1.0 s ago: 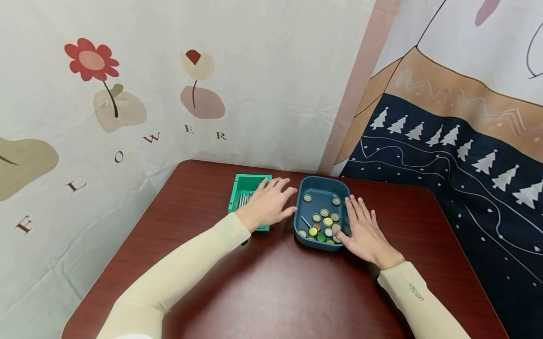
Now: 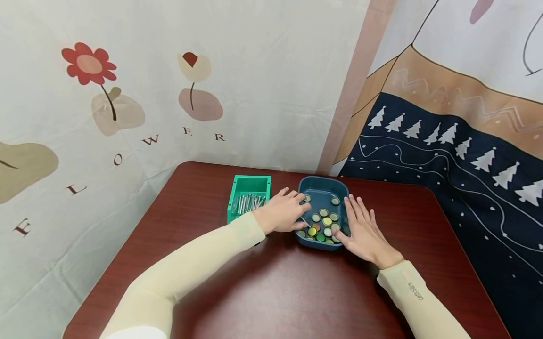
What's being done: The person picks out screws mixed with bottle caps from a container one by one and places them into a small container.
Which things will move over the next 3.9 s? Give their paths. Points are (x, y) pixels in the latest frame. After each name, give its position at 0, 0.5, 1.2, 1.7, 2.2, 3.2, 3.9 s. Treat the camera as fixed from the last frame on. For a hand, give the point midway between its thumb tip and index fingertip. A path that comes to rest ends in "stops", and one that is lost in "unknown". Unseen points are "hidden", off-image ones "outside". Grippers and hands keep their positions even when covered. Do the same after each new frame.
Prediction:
left hand: (302, 217) (307, 218) (309, 225) (315, 226) (316, 226) (322, 223) (321, 217)

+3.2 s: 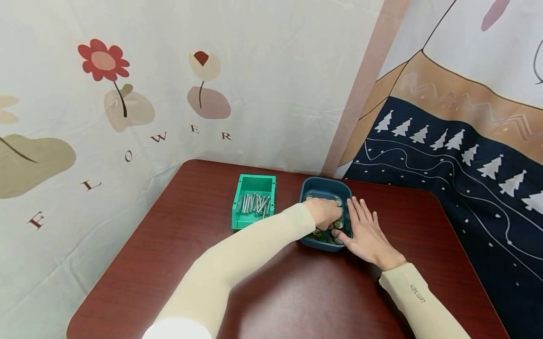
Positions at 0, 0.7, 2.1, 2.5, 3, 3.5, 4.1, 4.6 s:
silver screw: hidden hidden (308, 202) (298, 197) (287, 193) (275, 189) (264, 191) hidden
left hand: (327, 224) (326, 218) (305, 204) (293, 198) (282, 195) (269, 191) (257, 192) (254, 192)

